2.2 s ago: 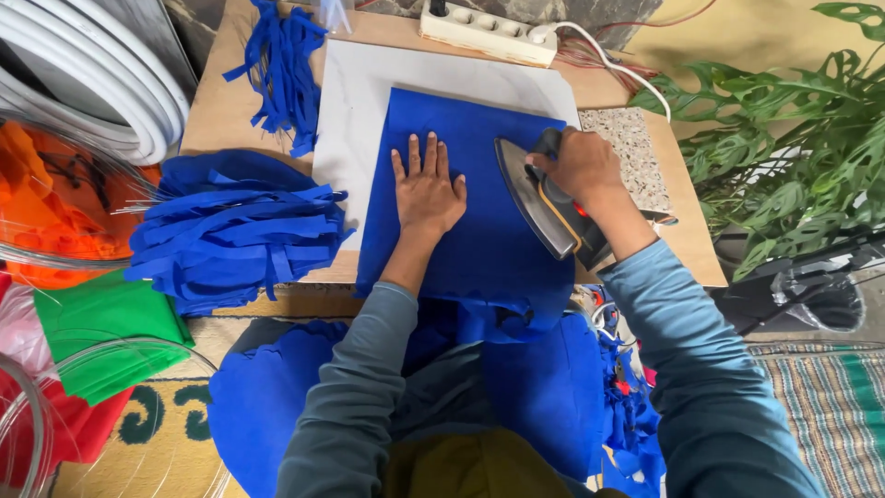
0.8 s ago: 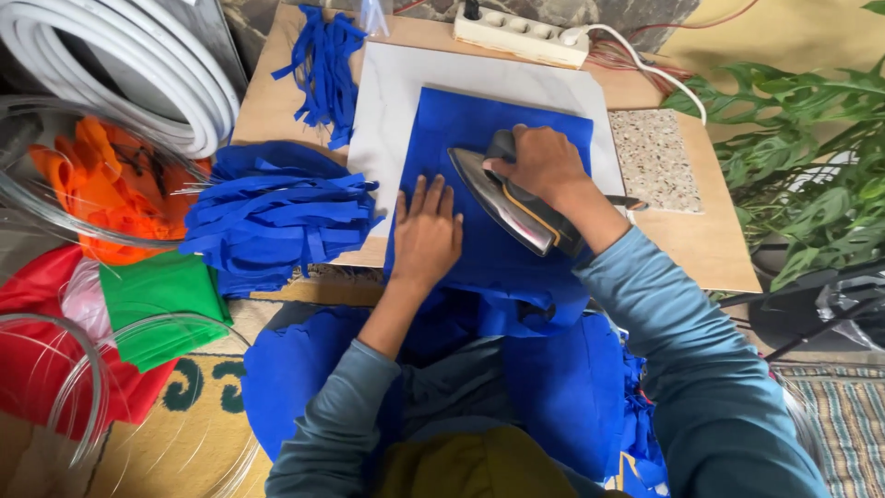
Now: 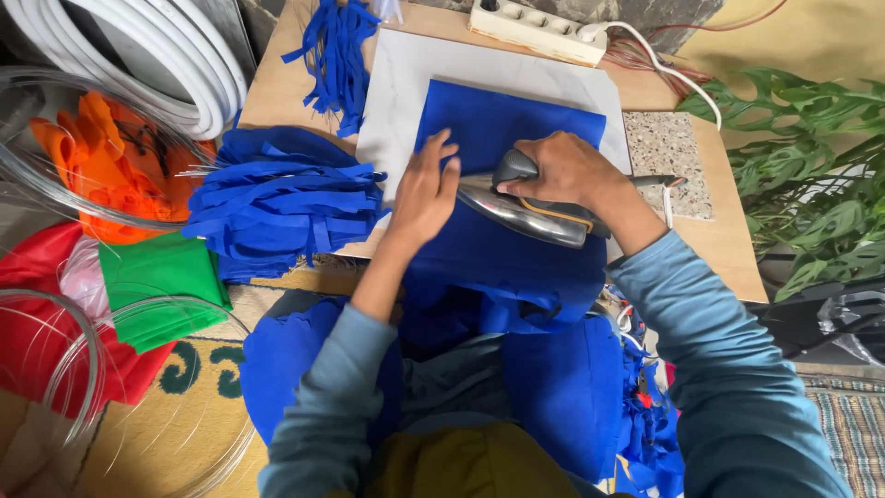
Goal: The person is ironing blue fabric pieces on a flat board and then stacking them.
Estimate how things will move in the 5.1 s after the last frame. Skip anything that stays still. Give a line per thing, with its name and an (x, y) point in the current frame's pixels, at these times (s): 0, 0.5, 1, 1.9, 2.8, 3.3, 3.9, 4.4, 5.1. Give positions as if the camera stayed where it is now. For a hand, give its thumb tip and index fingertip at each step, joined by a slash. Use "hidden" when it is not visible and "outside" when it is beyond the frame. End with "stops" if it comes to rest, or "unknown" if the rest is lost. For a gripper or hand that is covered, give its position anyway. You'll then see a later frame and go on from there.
grey electric iron: (532, 208) (520, 230) (582, 230) (532, 150) (674, 184) (675, 167) (681, 177) stops
blue scalloped fabric petal: (501, 180) (501, 180) (501, 180) (501, 180) (501, 180) (530, 177) (557, 171) (400, 190) (293, 363)
left hand: (452, 164)/(446, 132) (453, 144)/(452, 132) (453, 182)/(456, 152) (464, 201)/(457, 171) (464, 190)/(447, 167) (465, 165)/(439, 155) (478, 161)/(499, 131) (355, 275)/(335, 218) (250, 407)/(225, 386)
right hand: (506, 191)/(520, 165) (507, 232)/(510, 211) (562, 220)/(580, 194) (515, 113)/(547, 101) (668, 137)/(704, 150) (675, 118)/(705, 132) (630, 165)/(653, 142) (451, 303)/(417, 266) (350, 375)/(358, 376)

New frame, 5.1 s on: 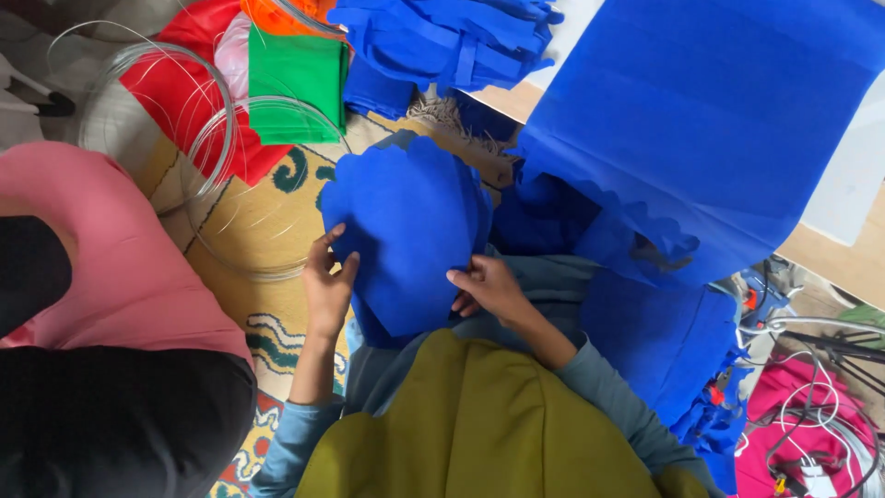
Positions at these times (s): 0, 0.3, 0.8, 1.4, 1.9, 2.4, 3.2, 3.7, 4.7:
grey electric iron: outside outside outside outside outside outside outside outside (835, 80)
blue scalloped fabric petal: (650, 339) (650, 339) (650, 339) (638, 372) (697, 396) (725, 379) (726, 117) (713, 130) (713, 130)
left hand: (354, 257)/(340, 229) (356, 248)/(345, 218) (425, 253)/(412, 215) (459, 268)/(446, 227) (546, 315)/(563, 287) (651, 355)/(669, 345) (683, 27)/(679, 5) (695, 152)/(696, 110) (652, 157)/(664, 137)
right hand: (449, 271)/(454, 275) (452, 283)/(460, 280) (550, 312)/(559, 297) (698, 330)/(732, 320) (750, 444)/(753, 423) (849, 358)/outside outside outside (739, 79)/(773, 56)

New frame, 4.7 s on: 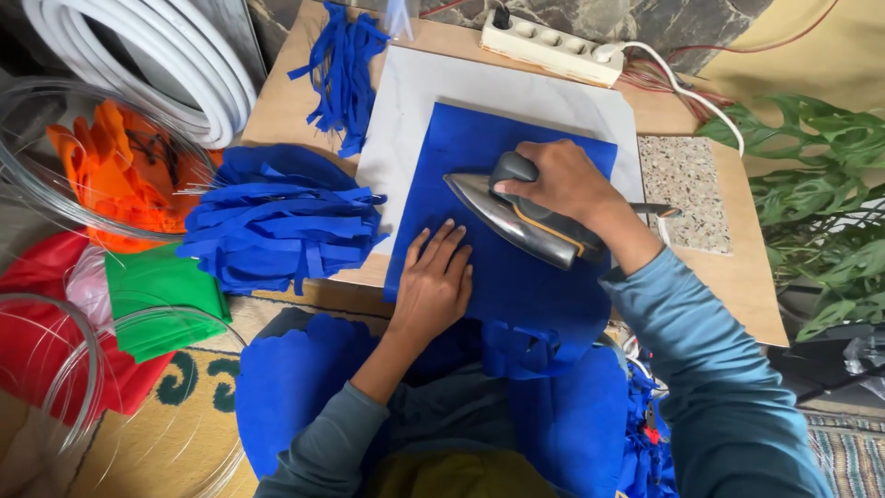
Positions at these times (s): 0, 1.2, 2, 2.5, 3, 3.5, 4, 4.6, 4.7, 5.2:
grey electric iron: (526, 214) (569, 196) (614, 204) (565, 234) (580, 280) (587, 307) (637, 254) (533, 164) (535, 162) (587, 200)
left hand: (469, 262)/(470, 244) (511, 226)/(488, 184) (510, 228)/(486, 186) (469, 190)/(467, 157) (464, 190)/(458, 163) (463, 192)/(454, 164) (476, 196)/(461, 166) (475, 199)/(459, 167) stops
right hand: (504, 188)/(518, 167) (555, 152)/(591, 143) (604, 161)/(643, 155) (551, 194)/(582, 179) (567, 259)/(594, 244) (586, 312)/(605, 289) (626, 223)/(649, 205) (512, 130)/(542, 111) (515, 126)/(544, 109) (570, 162)/(607, 150)

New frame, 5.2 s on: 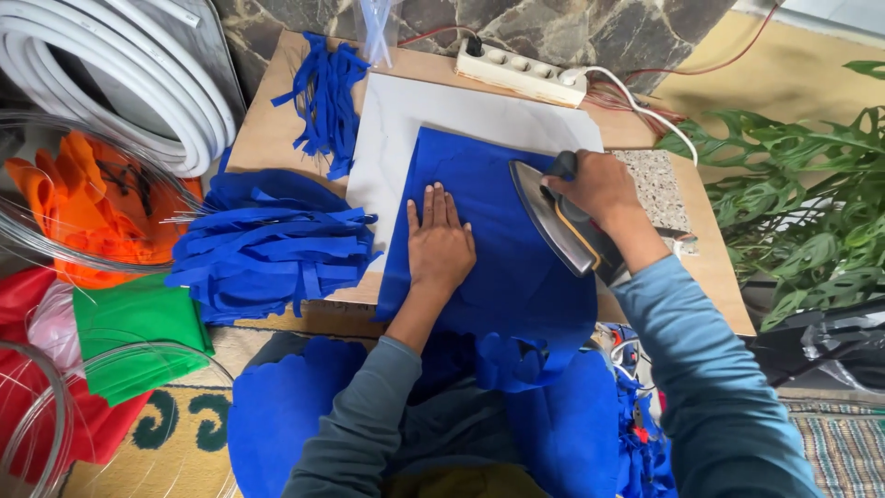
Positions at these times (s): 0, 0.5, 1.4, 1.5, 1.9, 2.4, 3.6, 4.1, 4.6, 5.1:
grey electric iron: (567, 217) (581, 196) (583, 271) (596, 278) (552, 279) (627, 316) (493, 256) (505, 267) (497, 279) (496, 285)
blue scalloped fabric petal: (498, 232) (498, 232) (498, 232) (498, 232) (498, 232) (498, 232) (498, 232) (483, 223) (492, 224) (490, 223)
left hand: (468, 226)/(448, 196) (488, 231)/(458, 196) (468, 233)/(443, 199) (467, 233)/(444, 199) (445, 230)/(448, 201) (483, 233)/(457, 196) (453, 298)/(452, 276) (453, 184)/(446, 217) (461, 179)/(459, 208) (457, 180)/(454, 206)
right hand: (548, 182)/(579, 170) (561, 161)/(594, 150) (564, 242)/(592, 224) (577, 248)/(603, 237) (534, 256)/(560, 239) (604, 294)/(627, 272) (474, 230)/(499, 213) (484, 245)/(502, 226) (482, 268)/(495, 241) (479, 271)/(496, 245)

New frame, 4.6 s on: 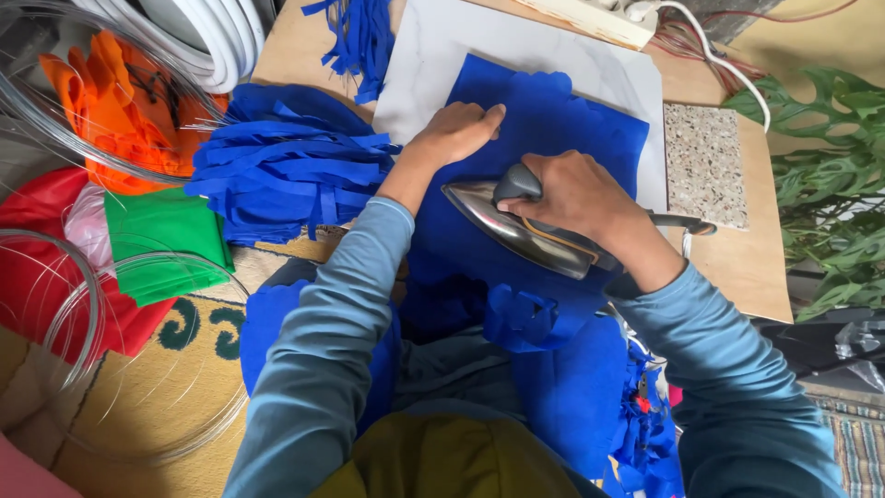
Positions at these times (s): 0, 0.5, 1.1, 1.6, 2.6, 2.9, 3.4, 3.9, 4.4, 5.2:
grey electric iron: (526, 221) (523, 228) (604, 290) (591, 218) (572, 169) (576, 170) (599, 152) (643, 173) (607, 184) (733, 228)
blue scalloped fabric petal: (528, 163) (527, 161) (527, 164) (534, 181) stops
left hand: (502, 106)/(495, 142) (497, 107)/(490, 139) (484, 147)/(491, 135) (476, 239)/(485, 221) (490, 177)/(495, 147) (503, 189)/(502, 164) (503, 187)/(501, 165) (504, 182)/(496, 168) (514, 204)/(501, 162) (530, 294)/(560, 251)
right hand: (511, 207)/(530, 181) (507, 211)/(529, 185) (592, 275)/(592, 253) (563, 194)/(604, 175) (549, 135)/(579, 121) (556, 140)/(585, 123) (585, 109)/(620, 97) (625, 129)/(659, 123) (593, 141)/(631, 132) (737, 180)/(780, 186)

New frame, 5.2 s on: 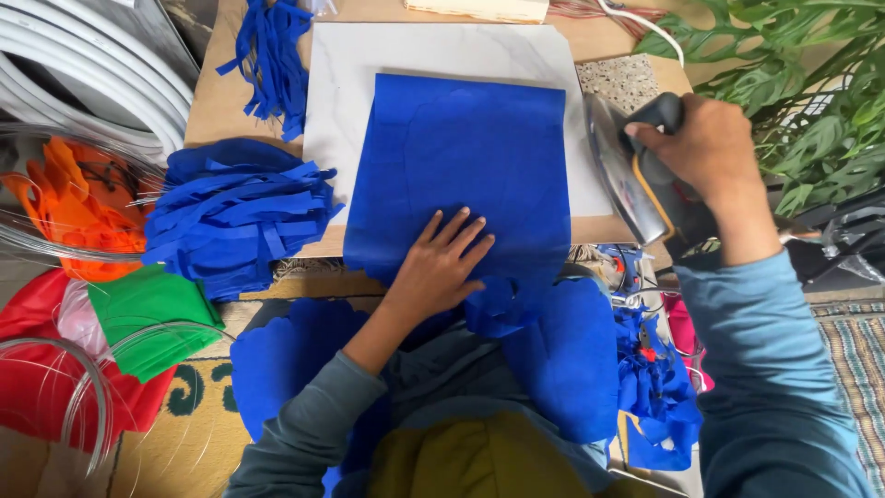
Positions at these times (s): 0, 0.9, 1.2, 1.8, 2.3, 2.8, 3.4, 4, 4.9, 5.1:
grey electric iron: (650, 177) (717, 208) (704, 199) (537, 180) (480, 164) (485, 155) (523, 155) (521, 161) (492, 184) (459, 193)
blue scalloped fabric petal: (470, 183) (529, 99) (459, 157) (446, 171) stops
left hand: (477, 285)/(491, 238) (450, 33)/(460, 35) (371, 106)/(374, 109) (411, 187)/(393, 158) (406, 190)/(391, 158) (420, 152)/(402, 124) (425, 158)/(406, 130) (394, 161)/(385, 125) (369, 162)/(368, 135) (364, 170)/(365, 142)
right hand: (638, 133)/(680, 128) (711, 161)/(754, 159) (699, 153)/(744, 153) (511, 145)/(542, 125) (452, 129)/(485, 111) (460, 119)/(491, 98) (500, 117)/(529, 99) (494, 125)/(522, 105) (463, 157)/(491, 132) (430, 170)/(453, 147)

